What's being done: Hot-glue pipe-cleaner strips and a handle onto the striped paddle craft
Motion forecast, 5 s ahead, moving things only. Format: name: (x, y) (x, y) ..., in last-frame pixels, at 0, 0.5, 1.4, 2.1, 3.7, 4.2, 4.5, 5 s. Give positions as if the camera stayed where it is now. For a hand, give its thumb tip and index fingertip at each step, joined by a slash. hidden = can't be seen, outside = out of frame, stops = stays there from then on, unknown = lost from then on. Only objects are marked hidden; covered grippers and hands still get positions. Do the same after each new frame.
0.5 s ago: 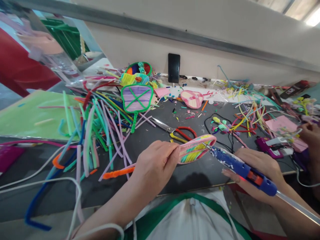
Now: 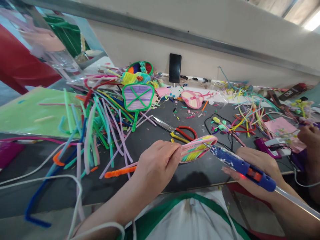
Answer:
blue hot glue gun: (242, 168) (242, 168) (232, 178) (235, 178) (246, 177) (238, 177) (232, 178) (225, 178)
right hand: (227, 168)/(234, 169) (227, 170)/(236, 171) (228, 169)/(229, 174) (229, 173)/(232, 175) (240, 172)/(241, 174) unknown

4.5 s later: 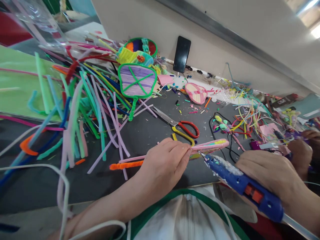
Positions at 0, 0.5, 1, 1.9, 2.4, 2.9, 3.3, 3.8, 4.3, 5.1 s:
rainbow-striped pipe-cleaner paddle with orange handle: (199, 149) (198, 148) (199, 148) (198, 148) (196, 148) (193, 143) stops
blue hot glue gun: (247, 184) (239, 184) (242, 185) (252, 185) (272, 155) (227, 124) (226, 124) (224, 123) (221, 123) (232, 117)
left hand: (189, 154)/(192, 153) (187, 153)/(190, 152) (188, 153)/(191, 153) (188, 154)/(191, 152) (183, 150)/(186, 148) (178, 142)/(181, 139) (179, 142)/(188, 134) (176, 144)/(187, 136) (176, 144)/(187, 137) (173, 138)/(183, 133)

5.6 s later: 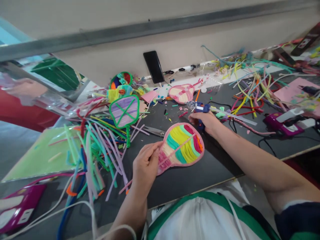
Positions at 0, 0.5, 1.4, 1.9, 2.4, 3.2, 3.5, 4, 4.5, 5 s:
rainbow-striped pipe-cleaner paddle with orange handle: (179, 147) (183, 149) (185, 152) (185, 152) (185, 152) (186, 154) (184, 156) (185, 157) (185, 162) (187, 165)
blue hot glue gun: (200, 111) (198, 113) (199, 114) (197, 116) (197, 117) (196, 117) (197, 118) (195, 118) (182, 135) (175, 140)
left hand: (158, 149)/(164, 144) (162, 149)/(167, 145) (164, 150)/(168, 146) (164, 150)/(168, 147) (163, 150)/(169, 147) (164, 151)/(171, 147) (163, 151)/(171, 147) (164, 153)/(174, 148) (164, 157)/(175, 153) (166, 157)/(175, 155)
right hand: (191, 115)/(193, 115) (190, 120)/(191, 120) (190, 123)/(190, 122) (190, 126)/(189, 125) (189, 127)/(189, 126) (188, 127)/(188, 126) (187, 127)/(188, 127) (187, 128)/(189, 127) (183, 144)/(181, 140) (179, 148)/(176, 146)

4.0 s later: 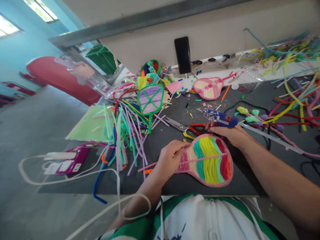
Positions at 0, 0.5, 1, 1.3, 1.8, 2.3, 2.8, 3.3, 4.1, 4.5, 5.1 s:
rainbow-striped pipe-cleaner paddle with orange handle: (203, 159) (202, 164) (203, 167) (203, 168) (203, 168) (201, 173) (204, 169) (203, 167) (198, 161) (194, 164) (195, 160)
blue hot glue gun: (222, 119) (204, 135) (194, 138) (194, 137) (195, 138) (214, 128) (228, 126) (231, 125) (236, 122) (227, 120) (212, 117)
left hand: (182, 148)/(193, 146) (181, 152)/(192, 151) (182, 152)/(191, 153) (183, 151)/(189, 149) (183, 152)/(188, 150) (184, 154)/(188, 155) (179, 156)/(186, 148) (173, 153)/(177, 147) (161, 158)/(163, 146) (164, 160)/(172, 153) (163, 146)/(172, 140)
right hand: (210, 129)/(212, 128) (204, 145)/(201, 140) (198, 147)/(194, 144) (200, 148)/(195, 146) (205, 148)/(196, 146) (208, 146)/(208, 143) (217, 145)/(216, 141) unknown

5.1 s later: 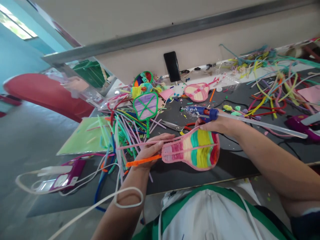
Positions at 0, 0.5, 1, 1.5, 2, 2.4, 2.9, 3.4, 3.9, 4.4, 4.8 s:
rainbow-striped pipe-cleaner paddle with orange handle: (193, 149) (192, 150) (192, 150) (193, 152) (193, 152) (193, 152) (198, 154) (198, 155) (197, 155) (187, 150) (185, 151)
blue hot glue gun: (203, 113) (203, 114) (203, 115) (204, 117) (205, 117) (229, 117) (230, 131) (226, 145) (220, 144) (239, 123) (213, 119)
left hand: (164, 141)/(171, 136) (165, 142)/(174, 138) (166, 146)/(171, 140) (173, 148)/(175, 145) (176, 148)/(175, 147) (175, 151)/(176, 141) (181, 158)/(186, 150) (179, 147)/(181, 146) (180, 148)/(182, 152) (170, 152)/(170, 151) (167, 148)/(167, 147)
right hand: (202, 128)/(199, 125) (201, 130)/(200, 127) (201, 131)/(199, 129) (201, 131)/(199, 127) (200, 131)/(200, 127) (216, 132)/(218, 128) (218, 141)/(221, 140) (219, 153)/(216, 146) (215, 152)/(212, 148) (221, 135)/(222, 136) (204, 131)/(206, 127)

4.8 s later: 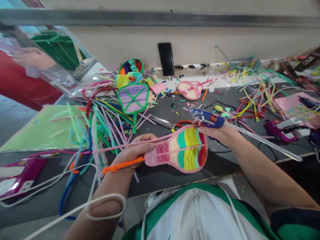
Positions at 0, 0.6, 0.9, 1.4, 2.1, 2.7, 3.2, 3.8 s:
rainbow-striped pipe-cleaner paddle with orange handle: (178, 150) (184, 143) (186, 139) (184, 140) (176, 148) (175, 153) stops
blue hot glue gun: (207, 118) (207, 113) (210, 111) (210, 114) (221, 134) (210, 144) (206, 144) (206, 142)
left hand: (158, 146)/(157, 145) (151, 133)/(156, 130) (151, 133)/(154, 129) (158, 139)/(160, 127) (158, 140)/(158, 134) (162, 147)/(160, 141) (162, 149)/(161, 143) (162, 149)/(159, 146)
right hand: (198, 129)/(200, 125) (201, 124)/(201, 122) (203, 122)/(204, 119) (202, 124)/(203, 121) (204, 139)/(204, 134) (202, 152)/(203, 154) (197, 153)/(205, 157) (200, 151)/(200, 153)

